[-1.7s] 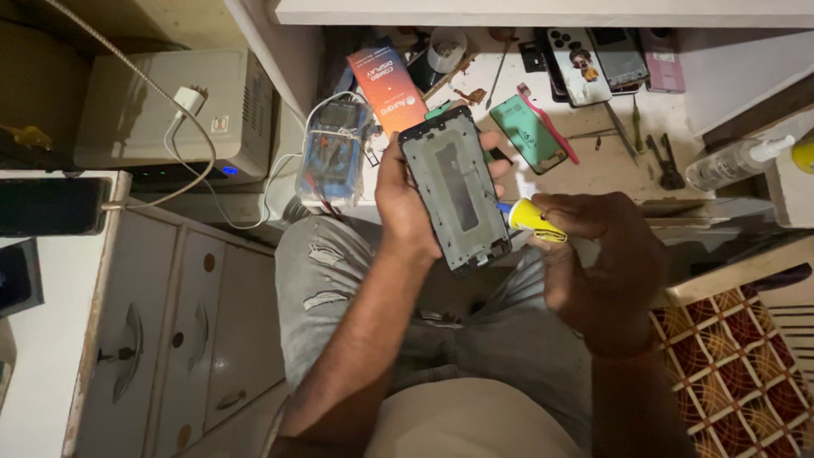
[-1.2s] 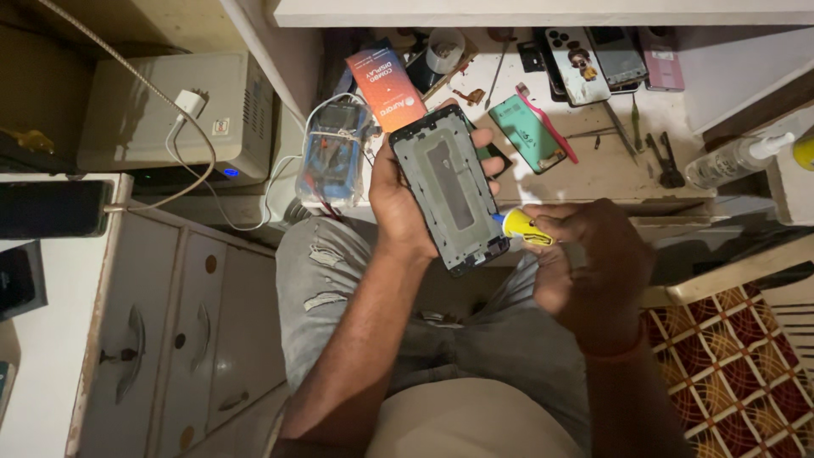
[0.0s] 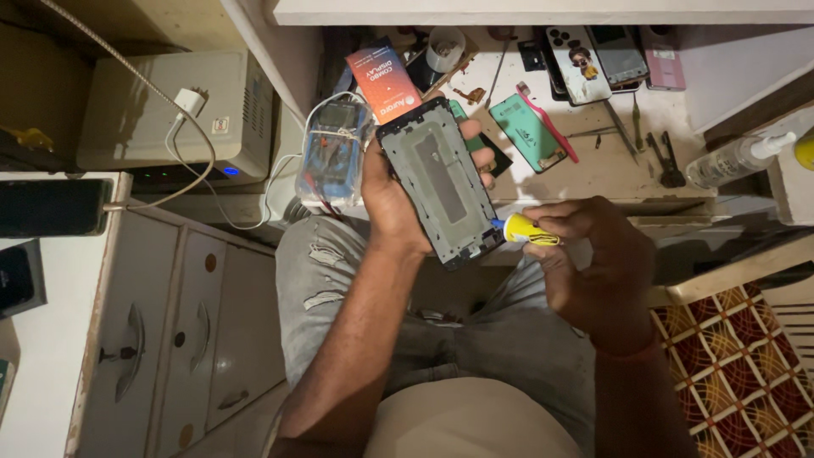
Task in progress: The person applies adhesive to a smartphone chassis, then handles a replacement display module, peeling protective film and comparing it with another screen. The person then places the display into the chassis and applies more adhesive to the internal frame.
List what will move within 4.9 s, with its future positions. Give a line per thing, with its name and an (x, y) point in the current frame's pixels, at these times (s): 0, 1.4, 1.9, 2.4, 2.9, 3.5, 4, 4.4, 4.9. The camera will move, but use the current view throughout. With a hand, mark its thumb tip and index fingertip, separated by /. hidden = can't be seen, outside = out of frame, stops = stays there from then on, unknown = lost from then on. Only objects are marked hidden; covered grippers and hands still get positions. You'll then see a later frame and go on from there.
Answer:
black and grey smartphone chassis: (440, 183) (436, 186) (424, 220) (427, 176) (419, 145) (412, 146) stops
yellow adhesive tube with blue nozzle: (524, 230) (681, 210) (529, 225) (515, 226) (517, 219) (544, 196) (471, 209) (400, 204) (372, 214)
left hand: (374, 133)/(447, 113) (365, 136)/(432, 109) (379, 196)/(423, 181) (378, 143)/(419, 135) (373, 103)/(409, 94) (362, 117)/(392, 119) (484, 209)/(487, 203) (404, 192)/(415, 200) (384, 207)/(386, 208)
right hand: (531, 235)/(549, 229) (710, 235)/(697, 209) (547, 234)/(545, 221) (546, 224)/(529, 218) (540, 230)/(531, 214) (550, 201)/(545, 178) (493, 225)/(497, 196) (450, 213)/(448, 196) (385, 152)/(387, 148)

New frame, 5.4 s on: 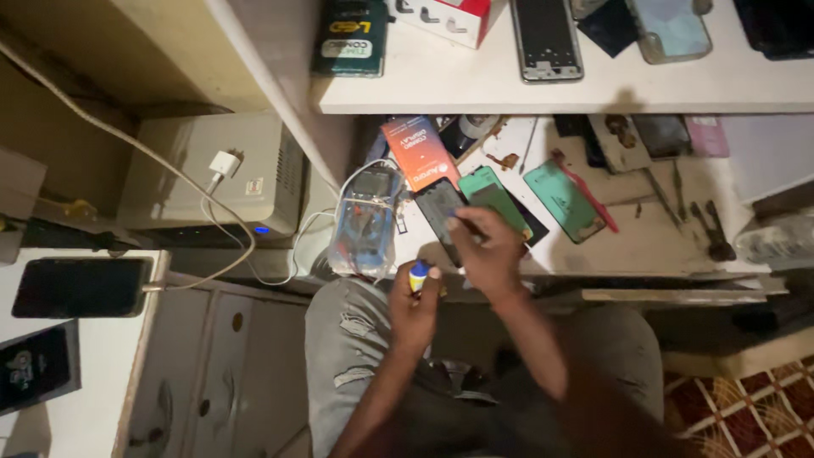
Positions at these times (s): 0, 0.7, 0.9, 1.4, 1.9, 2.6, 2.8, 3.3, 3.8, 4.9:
yellow adhesive tube with blue nozzle: (417, 277) (524, 269) (522, 273) (518, 278) (517, 279) (518, 284) (519, 285) (517, 291) (540, 280) (628, 189)
small blue adhesive cap: hidden (594, 255) (597, 260) (593, 269) (590, 271) (588, 274) (586, 275) hidden hidden hidden
left hand: (435, 273)/(431, 270) (541, 278)/(548, 260) (538, 284)/(548, 268) (533, 290)/(544, 273) (533, 292)/(543, 277) (535, 297)/(547, 277) (537, 300)/(547, 278) (513, 301)/(530, 271) (536, 303)/(521, 236) (500, 262)/(496, 254)
right hand: (454, 223)/(458, 212) (604, 260)/(593, 248) (608, 263)/(594, 248) (603, 272)/(587, 261) (597, 274)/(582, 263) (594, 277)/(583, 260) (592, 279)/(583, 264) (537, 284)/(538, 288) (538, 279)/(532, 276) (543, 255)/(534, 241)

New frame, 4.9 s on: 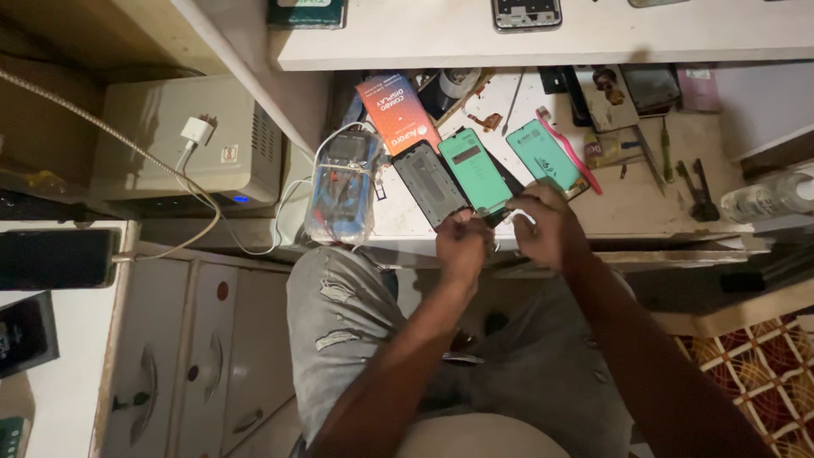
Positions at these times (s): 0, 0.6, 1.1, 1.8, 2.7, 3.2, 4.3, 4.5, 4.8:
green-film display module with dark label: (476, 172) (476, 172) (476, 172) (476, 172) (473, 169) (482, 167) (573, 234) (561, 286) (555, 331)
left hand: (480, 226)/(476, 219) (498, 269)/(474, 221) (388, 239)/(401, 242) (371, 228)/(386, 239) (376, 230)/(392, 243) (379, 235)/(398, 246) (439, 247)/(491, 232) (503, 329)/(557, 250) (519, 355)/(570, 277)
right hand: (522, 218)/(512, 205) (515, 193)/(512, 196) (510, 185)/(511, 187) (466, 172)/(493, 161) (460, 176)/(490, 150) (470, 174)/(494, 147) (585, 211)/(587, 195) (574, 252)/(580, 234) (566, 288)/(575, 252)

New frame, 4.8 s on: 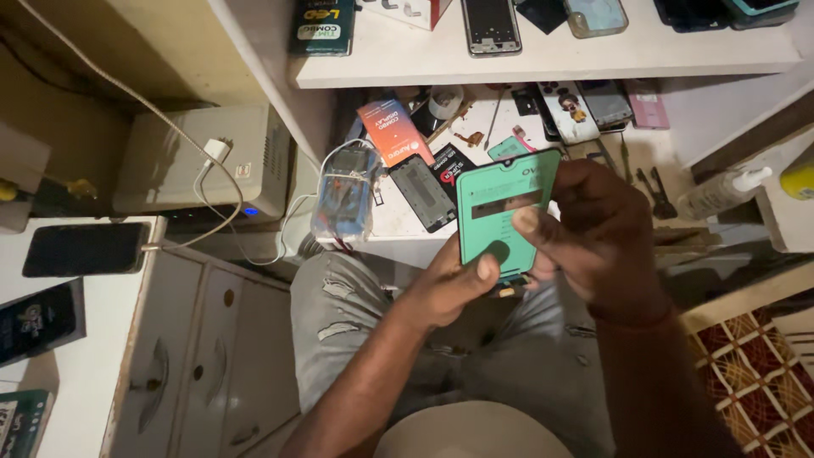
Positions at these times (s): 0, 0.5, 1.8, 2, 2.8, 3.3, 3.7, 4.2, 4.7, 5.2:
green-film display module with dark label: (505, 219) (475, 228) (430, 194) (431, 192) (450, 192) (459, 192) (460, 187) (449, 183) (465, 186) (477, 192)
left hand: (487, 264)/(531, 225) (371, 303)/(499, 218) (369, 219)/(482, 185) (369, 215)/(486, 185) (388, 208)/(498, 194) (395, 204)/(507, 195) (400, 201)/(504, 188) (391, 202)/(509, 192) (407, 205)/(511, 192) (414, 207)/(520, 202)
right hand: (520, 212)/(526, 186) (510, 289)/(514, 265) (500, 283)/(507, 269) (501, 281)/(512, 270) (509, 288)/(515, 271) (511, 283)/(523, 270) (510, 279)/(526, 265) (506, 269)/(520, 248) (510, 273)/(518, 258) (512, 275)/(521, 263)

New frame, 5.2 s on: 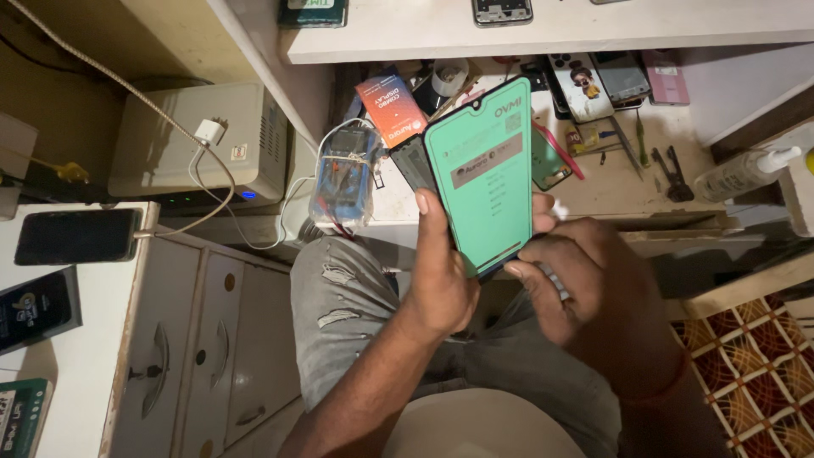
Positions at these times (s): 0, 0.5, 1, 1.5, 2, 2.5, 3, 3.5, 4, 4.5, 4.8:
green-film display module with dark label: (482, 178) (489, 180) (465, 174) (467, 174) (479, 176) (478, 177) (494, 181) (501, 181) (504, 178) (510, 174) (511, 172)
left hand: (412, 195)/(529, 188) (420, 198)/(531, 195) (401, 198)/(518, 181) (401, 198)/(519, 181) (411, 203)/(523, 189) (410, 204)/(520, 188) (421, 206)/(530, 201) (428, 205)/(531, 198) (430, 193)/(536, 198) (439, 189)/(533, 187) (436, 189)/(536, 191)

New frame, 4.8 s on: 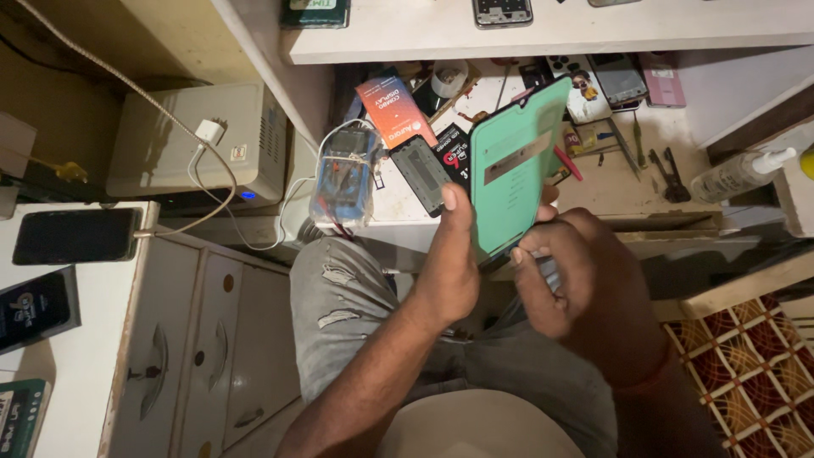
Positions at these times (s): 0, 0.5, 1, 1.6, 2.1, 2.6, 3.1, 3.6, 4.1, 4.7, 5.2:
green-film display module with dark label: (514, 170) (508, 170) (509, 171) (500, 171) (473, 162) (456, 163) (474, 176) (469, 177) (467, 174) (473, 178) (497, 187)
left hand: (441, 187)/(538, 190) (435, 186)/(535, 180) (437, 188)/(539, 183) (432, 188)/(537, 188) (408, 181)/(522, 179) (386, 179)/(522, 175) (401, 181)/(546, 192) (397, 190)/(536, 188) (395, 189)/(532, 186) (409, 183)/(534, 193) (435, 179)/(520, 182)
right hand: (520, 263)/(534, 239) (518, 258)/(531, 239) (521, 260)/(530, 244) (518, 260)/(534, 247) (521, 332)/(541, 323) (530, 292)/(546, 282) (523, 270)/(513, 273) (519, 262)/(508, 273) (515, 261)/(506, 271) (520, 257)/(511, 264) (533, 271)/(526, 281)

